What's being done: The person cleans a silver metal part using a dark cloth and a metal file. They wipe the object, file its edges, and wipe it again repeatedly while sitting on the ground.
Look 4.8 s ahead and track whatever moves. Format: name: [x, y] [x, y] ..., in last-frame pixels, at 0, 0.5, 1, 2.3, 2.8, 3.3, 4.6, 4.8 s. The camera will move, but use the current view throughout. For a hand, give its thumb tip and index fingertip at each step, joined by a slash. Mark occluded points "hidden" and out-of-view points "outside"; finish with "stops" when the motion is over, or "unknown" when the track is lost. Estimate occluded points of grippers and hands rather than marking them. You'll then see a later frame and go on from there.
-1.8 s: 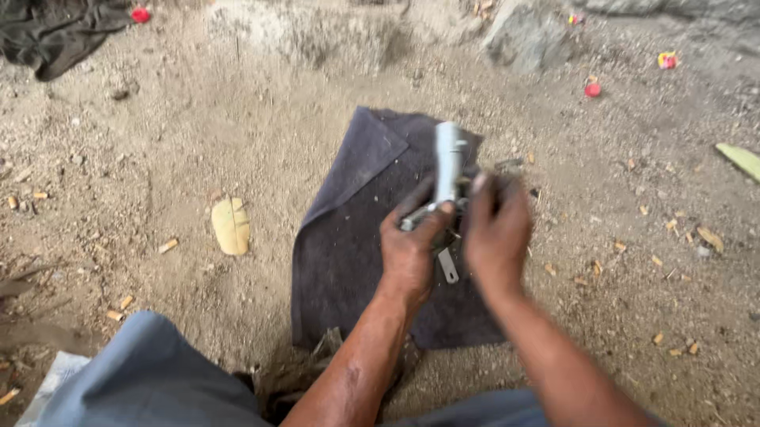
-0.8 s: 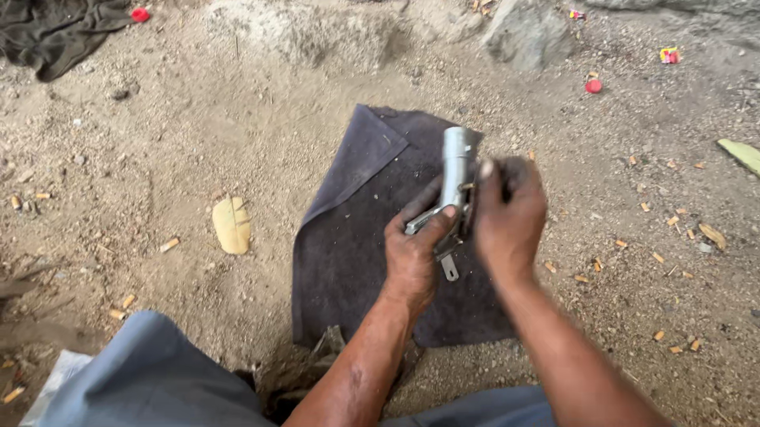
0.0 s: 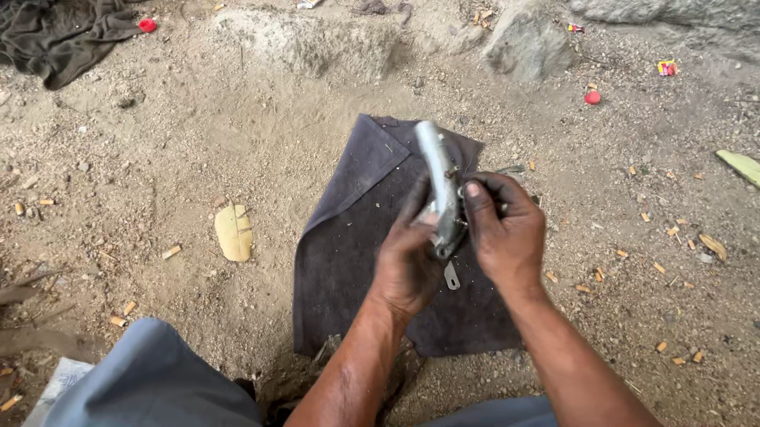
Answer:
silver metal pipe part: [444, 190] [427, 198] [430, 193] [420, 192] [425, 188] [433, 185] [439, 193] [441, 199]
small dark maroon sandpaper piece: [465, 204] [472, 189] [472, 187] [454, 201] [462, 189] [457, 188] [467, 215] [469, 218]
left hand: [431, 217]/[431, 176] [430, 199]/[440, 184] [432, 197]/[444, 188] [424, 198]/[431, 185] [427, 196]/[434, 178] [433, 196]/[448, 185] [436, 200]/[447, 193] [436, 201]/[450, 204]
right hand: [470, 191]/[464, 184] [471, 198]/[469, 188] [475, 191]/[473, 182] [455, 213]/[459, 202] [466, 195]/[471, 191] [458, 197]/[460, 188] [457, 227]/[462, 215] [455, 229]/[464, 223]

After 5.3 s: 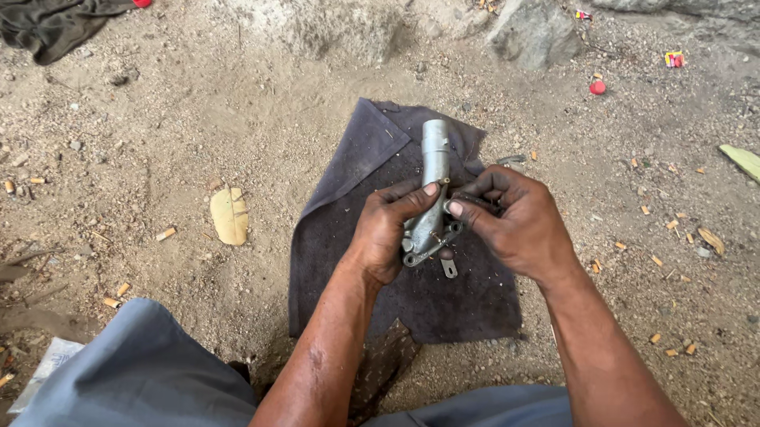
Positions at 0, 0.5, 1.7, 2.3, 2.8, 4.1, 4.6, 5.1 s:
silver metal pipe part: [435, 190] [434, 179] [440, 162] [439, 166] [430, 176] [437, 175] [448, 183] [437, 178]
small dark maroon sandpaper piece: [468, 199] [469, 185] [461, 199] [472, 192] [482, 185] [469, 230] [479, 208] [480, 218]
left hand: [435, 188]/[449, 187] [429, 177]/[449, 173] [444, 187]/[425, 158] [436, 196]/[425, 172] [427, 179]/[432, 169] [431, 184]/[438, 179] [441, 185]/[446, 176] [433, 184]/[438, 174]
right hand: [454, 210]/[465, 207] [474, 195]/[473, 190] [455, 202]/[466, 198] [453, 208]/[461, 207] [487, 172]/[493, 189] [461, 193]/[463, 196] [482, 166]/[477, 172] [486, 181]/[481, 189]

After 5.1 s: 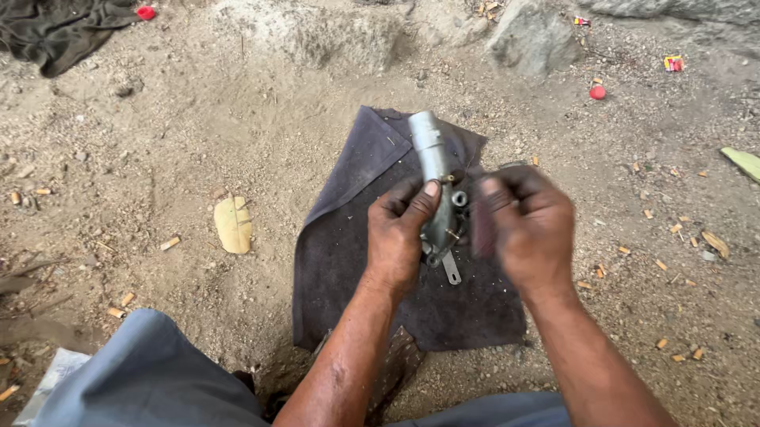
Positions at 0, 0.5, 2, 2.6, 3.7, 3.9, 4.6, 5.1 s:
silver metal pipe part: [437, 184] [438, 183] [439, 188] [416, 186] [374, 237] [371, 235] stops
small dark maroon sandpaper piece: [481, 223] [473, 208] [470, 212] [462, 222] [397, 259] [395, 278] [392, 264] [389, 273]
left hand: [434, 190]/[438, 179] [433, 189]/[438, 181] [430, 189]/[435, 188] [411, 176]/[410, 171] [380, 275]/[359, 224] [378, 274]/[357, 222] stops
right hand: [487, 186]/[482, 194] [476, 180]/[473, 188] [480, 184]/[484, 195] [466, 196]/[469, 194] [396, 246]/[403, 245] [391, 258]/[400, 257] [392, 241]/[397, 248] [386, 250]/[396, 253]

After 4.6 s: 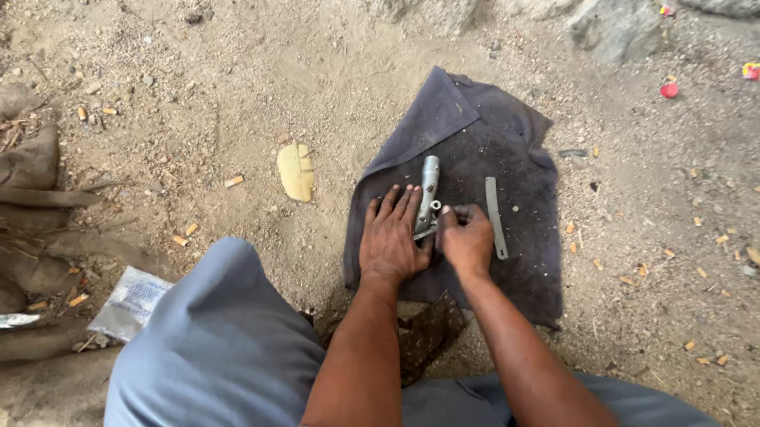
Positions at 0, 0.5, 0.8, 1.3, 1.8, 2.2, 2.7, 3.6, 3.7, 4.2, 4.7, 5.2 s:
small dark maroon sandpaper piece: [441, 231] [439, 239] [438, 236] [444, 248] [445, 242] [459, 214] [457, 217] [442, 221] stops
right hand: [445, 209]/[447, 217] [440, 216]/[448, 221] [437, 215]/[443, 222] [440, 224]/[445, 226] [443, 219]/[446, 223] [457, 207]/[465, 202] [464, 227]/[469, 213] [442, 220]/[445, 216] [440, 219]/[445, 216] [440, 216]/[447, 214] [440, 224]/[447, 221] [441, 217]/[449, 214]

